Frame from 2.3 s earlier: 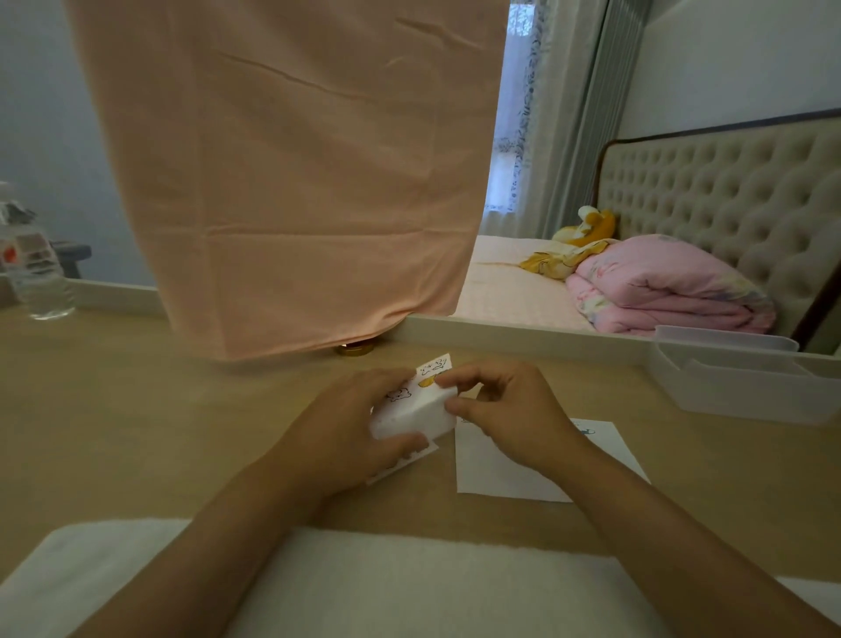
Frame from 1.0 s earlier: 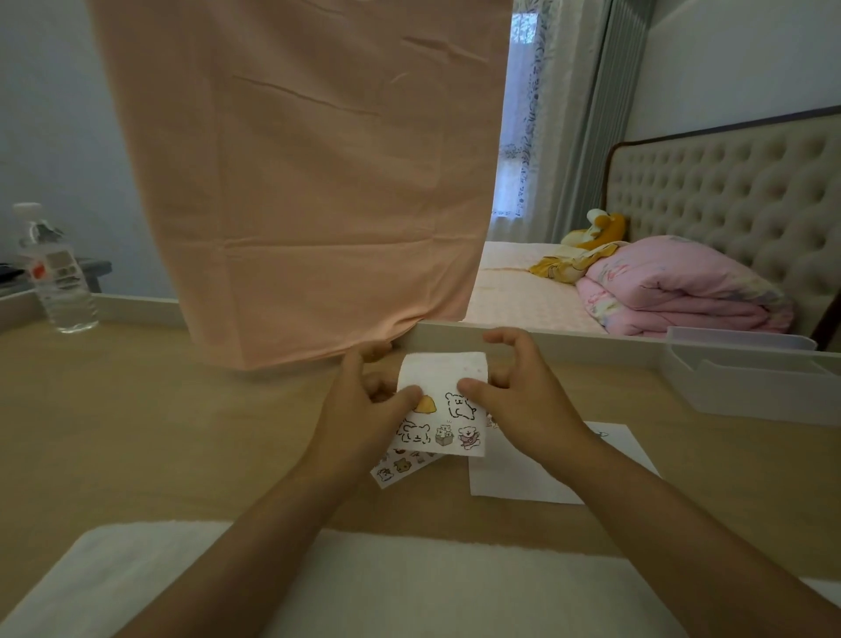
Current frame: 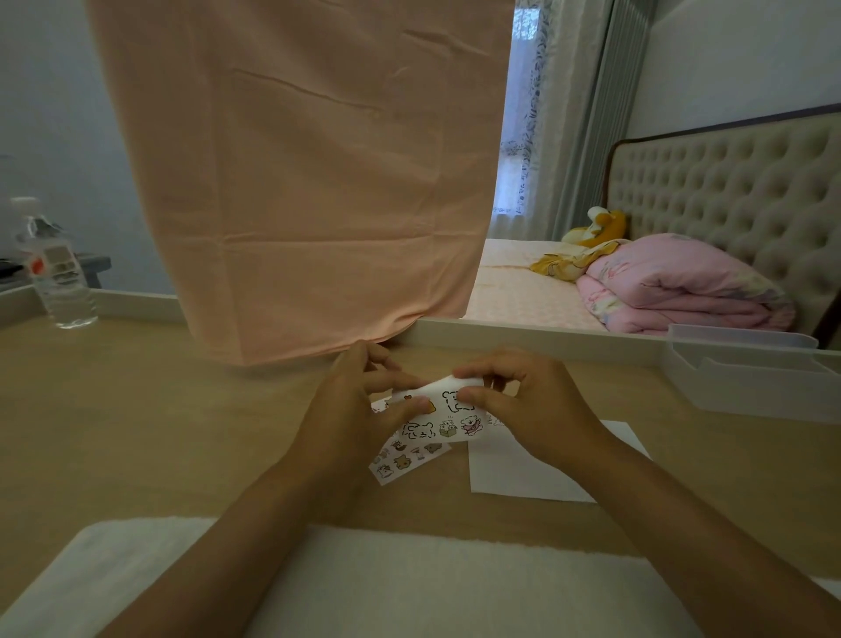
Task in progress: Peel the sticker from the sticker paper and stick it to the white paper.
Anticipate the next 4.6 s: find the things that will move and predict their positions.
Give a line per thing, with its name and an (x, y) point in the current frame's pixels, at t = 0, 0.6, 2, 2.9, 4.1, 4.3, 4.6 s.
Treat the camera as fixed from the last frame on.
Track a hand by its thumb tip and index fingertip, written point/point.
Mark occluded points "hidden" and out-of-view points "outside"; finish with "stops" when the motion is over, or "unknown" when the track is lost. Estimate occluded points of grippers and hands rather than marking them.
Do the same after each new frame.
sticker sheet with carrot and dog cartoons: (440, 410) (438, 418) (459, 435) (459, 436) (449, 393) (444, 387) (438, 392)
small pink cartoon sticker: (470, 425) (469, 427) (492, 441) (494, 421) (448, 356) (447, 354) (433, 362)
left hand: (427, 402)/(432, 379) (436, 397)/(442, 398) (426, 403)/(438, 423) (439, 411)/(447, 431) (435, 399)/(447, 401) (434, 397)/(442, 397) (435, 393)/(443, 395)
right hand: (457, 395)/(452, 370) (454, 387)/(448, 383) (472, 400)/(470, 410) (460, 387)/(450, 375) (452, 386)/(444, 357) (454, 384)/(445, 369) (440, 389)/(432, 382)

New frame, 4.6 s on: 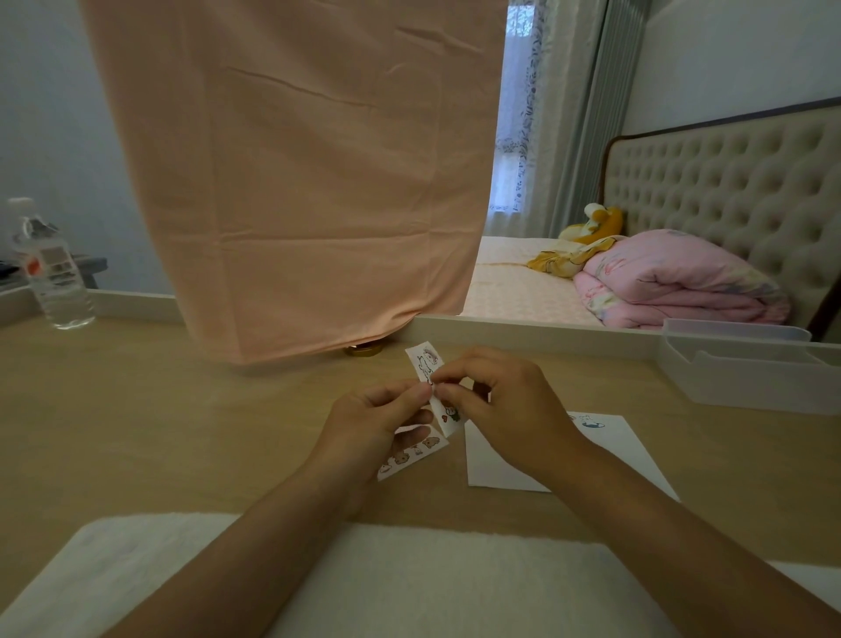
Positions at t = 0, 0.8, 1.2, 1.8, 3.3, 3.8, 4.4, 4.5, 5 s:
sticker sheet with carrot and dog cartoons: (435, 387) (439, 394) (439, 386) (433, 368) (516, 365) (508, 371) (506, 374) (509, 386) (509, 381)
small pink cartoon sticker: (430, 357) (434, 356) (436, 356) (432, 354) (518, 352) (504, 358) hidden hidden hidden
left hand: (432, 388)/(440, 389) (430, 386)/(444, 394) (421, 380)/(438, 387) (418, 371)/(440, 385) (504, 371)/(520, 380) (502, 376)/(518, 385) (499, 377)/(511, 380) (499, 379)/(510, 382) (504, 379)/(519, 383)
right hand: (437, 384)/(429, 376) (442, 380)/(434, 379) (439, 378)/(430, 376) (438, 383)/(428, 372) (523, 378)/(516, 374) (515, 384)/(511, 374) (514, 381)/(504, 368) (515, 379)/(504, 371) (522, 373)/(508, 376)

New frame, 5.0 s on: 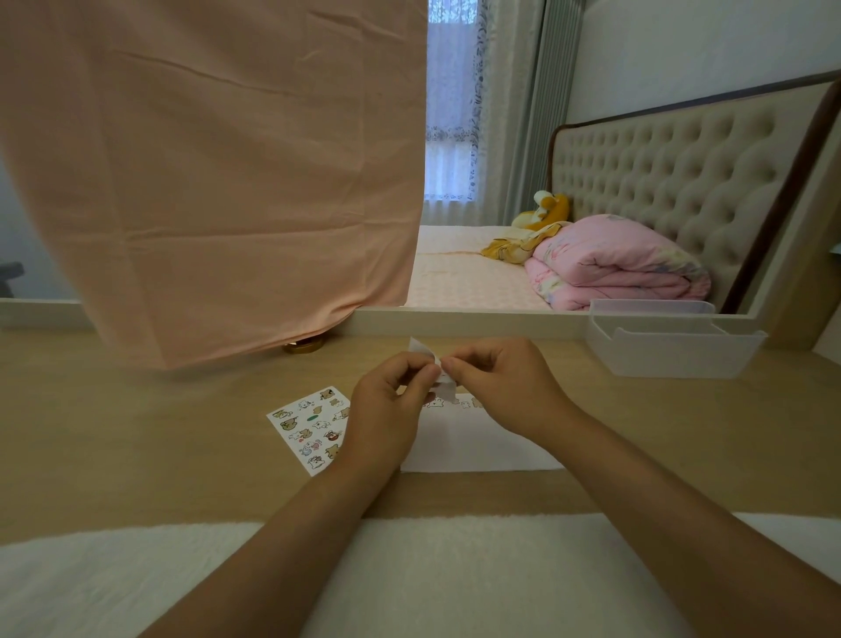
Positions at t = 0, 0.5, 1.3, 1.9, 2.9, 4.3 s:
sticker sheet with carrot and dog cartoons: (435, 368) (437, 366) (428, 356) (423, 351) (426, 356) (431, 382)
left hand: (431, 367)/(444, 370) (436, 367)/(447, 366) (436, 367)/(448, 368) (423, 361)/(436, 362) (431, 360)/(442, 365) (412, 365)/(424, 340)
right hand: (447, 360)/(435, 364) (452, 356)/(443, 369) (451, 359)/(438, 368) (444, 362)/(440, 348) (444, 362)/(435, 369) (447, 376)/(457, 368)

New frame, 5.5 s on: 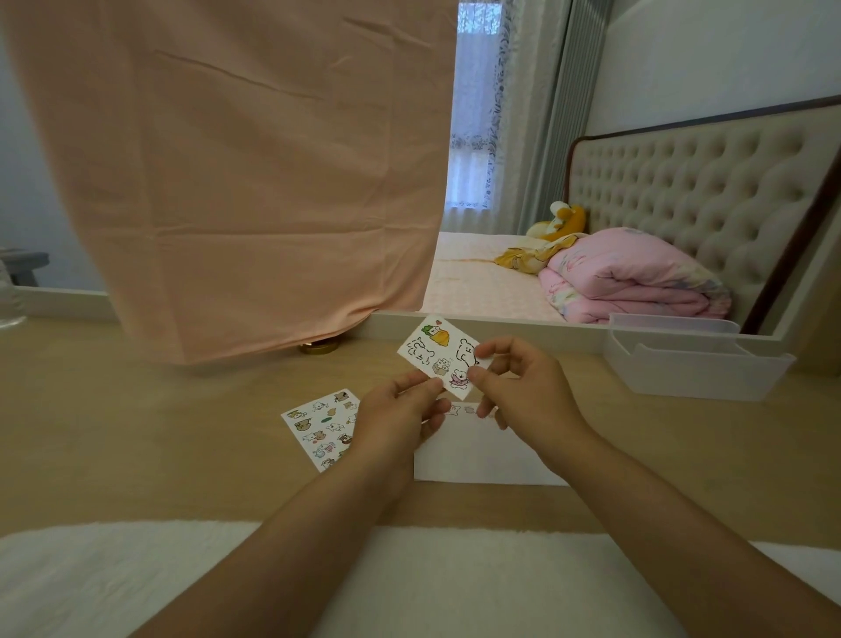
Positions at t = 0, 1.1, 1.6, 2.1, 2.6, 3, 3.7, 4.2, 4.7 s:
sticker sheet with carrot and dog cartoons: (443, 355) (444, 359) (456, 352) (441, 344) (447, 350) (423, 362) (425, 350) (423, 367) (422, 358)
small pink cartoon sticker: (459, 378) (439, 388) (458, 377) (447, 374) (452, 380) hidden hidden hidden hidden
left hand: (440, 380)/(435, 375) (433, 366)/(424, 363) (449, 381)/(457, 380) (450, 377)/(454, 377) (449, 384)/(457, 383) (446, 374)/(463, 383) (442, 373)/(457, 385) (447, 368)/(459, 385) (441, 368)/(458, 372)
right hand: (472, 370)/(473, 356) (457, 383)/(466, 370) (477, 368)/(474, 349) (459, 376)/(450, 370) (456, 383)/(452, 379) (459, 380)/(450, 377) (459, 375)/(450, 383) (459, 375)/(445, 376) (457, 376)/(448, 367)

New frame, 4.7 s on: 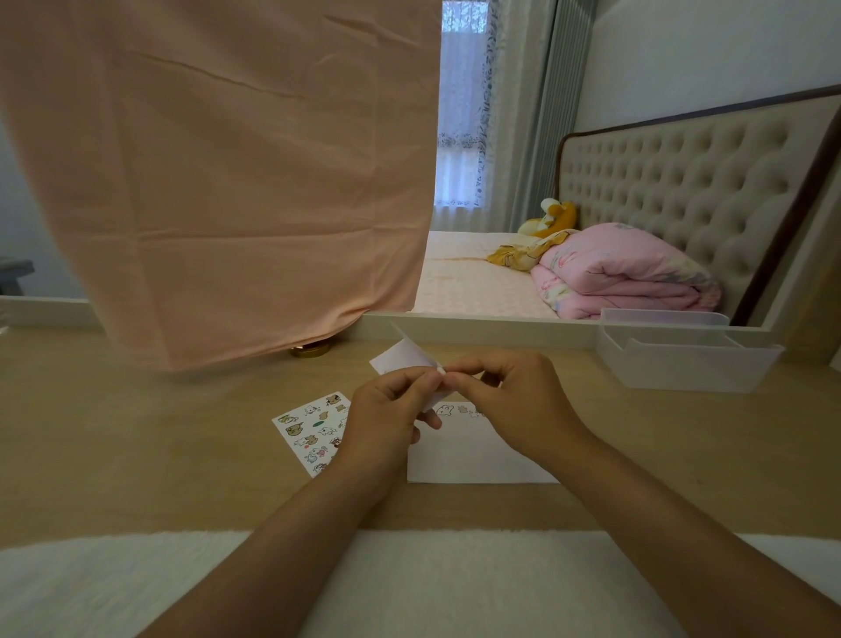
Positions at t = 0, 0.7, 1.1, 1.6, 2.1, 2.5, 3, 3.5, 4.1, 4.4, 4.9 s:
sticker sheet with carrot and dog cartoons: (413, 359) (437, 378) (435, 357) (432, 349) (438, 352) (437, 357) (444, 377) (443, 409) (453, 432) (456, 423) (447, 414)
left hand: (432, 368)/(449, 372) (431, 380)/(442, 393) (434, 376)/(443, 375) (435, 376)/(443, 370) (427, 370)/(433, 366) (425, 372)/(431, 371) (429, 376)/(437, 372) (428, 375)/(441, 369) (431, 378)/(453, 403) (445, 413)/(440, 372) (424, 379)/(430, 372)
right hand: (448, 376)/(439, 367) (449, 379)/(443, 387) (455, 368)/(448, 378) (453, 362)/(444, 368) (457, 368)/(451, 377) (458, 369)/(449, 379) (448, 388)/(444, 400) (454, 382)/(451, 374) (450, 405)/(443, 403) (456, 390)/(454, 394) (454, 375)/(455, 386)

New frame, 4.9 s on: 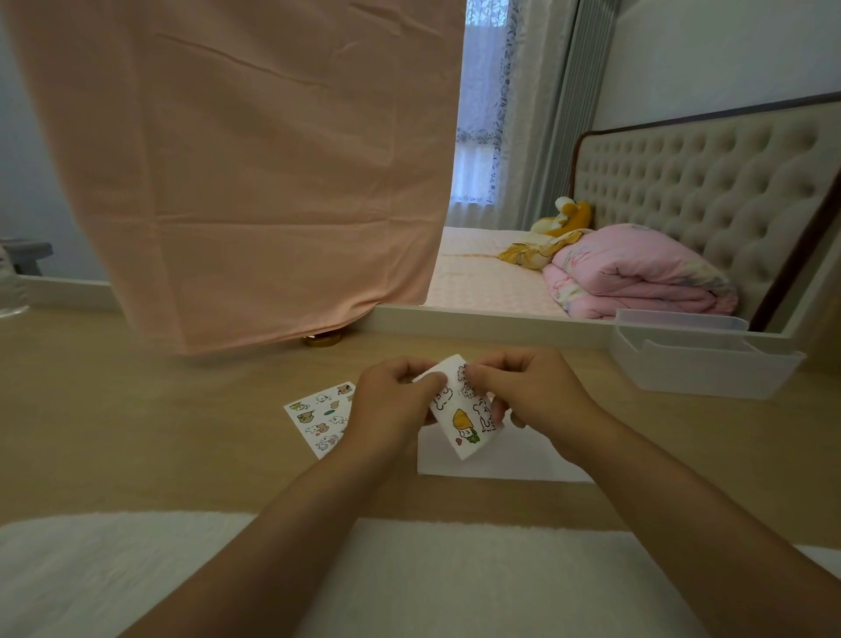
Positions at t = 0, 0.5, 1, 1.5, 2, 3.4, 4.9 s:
sticker sheet with carrot and dog cartoons: (460, 408) (449, 425) (439, 438) stops
small pink cartoon sticker: (464, 374) (460, 378) (458, 369) (447, 382) (460, 389) (561, 408) (570, 409)
left hand: (438, 372)/(443, 365) (436, 388)/(458, 377) (447, 368)/(456, 381) (443, 375)/(444, 393) (439, 377)/(461, 397) (539, 421)/(541, 405) (552, 428)/(568, 403)
right hand: (468, 369)/(468, 380) (462, 376)/(462, 387) (479, 375)/(455, 377) (477, 380)/(454, 367) (469, 384)/(470, 388) (559, 407)/(593, 406) (590, 412)/(569, 403)

